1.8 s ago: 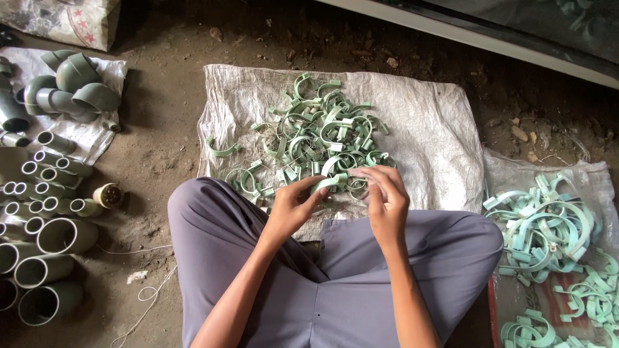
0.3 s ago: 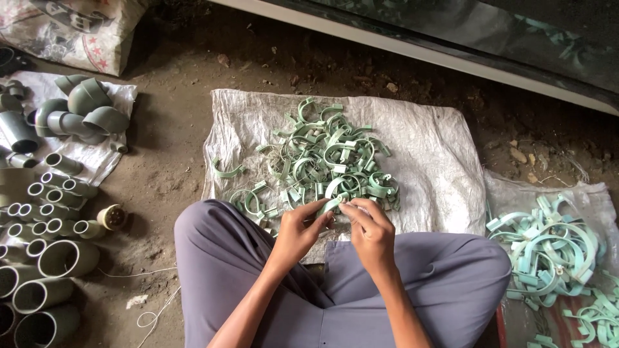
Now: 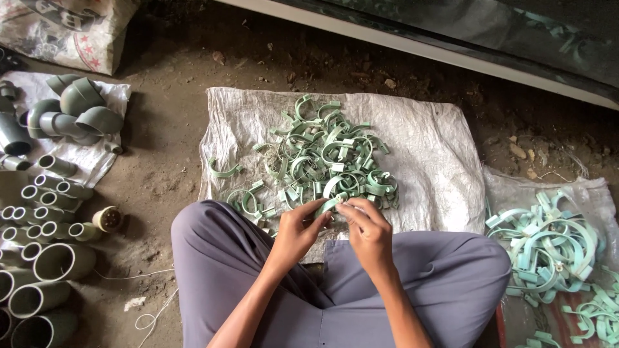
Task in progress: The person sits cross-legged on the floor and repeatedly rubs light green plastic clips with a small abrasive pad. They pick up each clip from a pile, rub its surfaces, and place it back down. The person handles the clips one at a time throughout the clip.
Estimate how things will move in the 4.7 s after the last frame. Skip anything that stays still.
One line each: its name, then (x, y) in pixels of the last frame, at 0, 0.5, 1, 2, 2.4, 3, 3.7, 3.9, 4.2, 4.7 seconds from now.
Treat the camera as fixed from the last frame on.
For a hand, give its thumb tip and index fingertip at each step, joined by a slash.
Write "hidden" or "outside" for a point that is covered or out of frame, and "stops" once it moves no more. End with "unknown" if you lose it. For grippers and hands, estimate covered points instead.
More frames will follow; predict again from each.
light green curved plastic clip: (331, 203) (327, 203) (327, 206) (333, 213) (337, 210) (341, 210) (332, 208) stops
small grey-pink abrasive pad: (354, 210) (355, 214) (354, 219) (354, 227) (360, 224) (366, 219) (355, 215) (361, 217) (353, 212) (375, 224)
left hand: (330, 215)/(330, 201) (328, 211)/(330, 198) (333, 212)/(333, 199) (337, 217)/(336, 203) (336, 219)/(335, 204) (340, 223)/(342, 207) (334, 220)/(333, 202) (330, 219)/(331, 200) (333, 221)/(331, 205) (329, 221)/(329, 206)
right hand: (344, 211)/(335, 208) (348, 208)/(344, 200) (347, 211)/(343, 204) (348, 216)/(341, 212) (351, 213)/(346, 210) (361, 210)/(356, 207) (351, 211)/(342, 210) (359, 209)/(352, 203) (353, 211)/(337, 204) (375, 203)/(370, 187)

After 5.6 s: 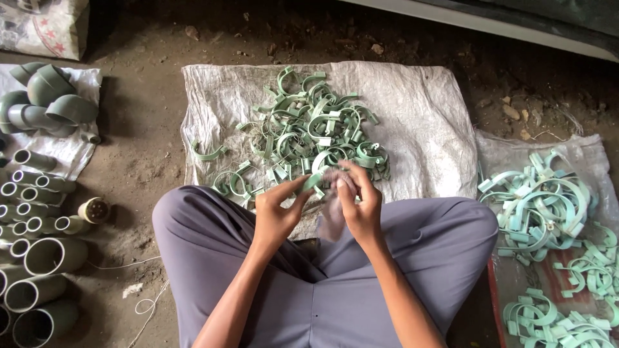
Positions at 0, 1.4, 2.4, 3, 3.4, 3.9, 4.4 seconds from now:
left hand: (314, 190)/(313, 177) (313, 194)/(312, 187) (316, 195)/(315, 188) (313, 195)/(312, 188) (314, 194)/(314, 186) (317, 194)/(317, 185) (317, 198)/(320, 187)
right hand: (342, 182)/(339, 164) (341, 181)/(337, 182) (322, 188)/(322, 190) (325, 188)/(324, 190) (332, 186)/(331, 187) (328, 191)/(326, 192) (326, 187)/(318, 177)

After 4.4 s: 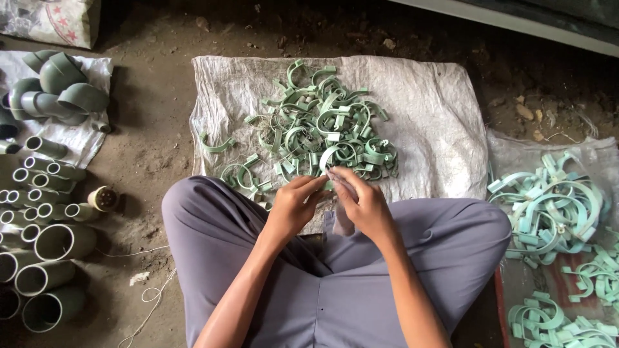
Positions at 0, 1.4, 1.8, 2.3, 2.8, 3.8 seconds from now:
light green curved plastic clip: (328, 184) (325, 171) (330, 182) (332, 184) (336, 189) (336, 181)
small grey-pink abrasive pad: (344, 201) (341, 185) (348, 184) (348, 186) (345, 198) (362, 183)
left hand: (326, 192)/(330, 181) (321, 185)/(322, 167) (329, 192)/(331, 180) (329, 192)/(332, 179) (328, 196)/(333, 188) (325, 194)/(333, 178)
right hand: (336, 181)/(329, 171) (348, 177)/(347, 166) (342, 175)/(339, 174) (343, 179)/(342, 180) (337, 176)/(334, 177) (373, 170)/(368, 175)

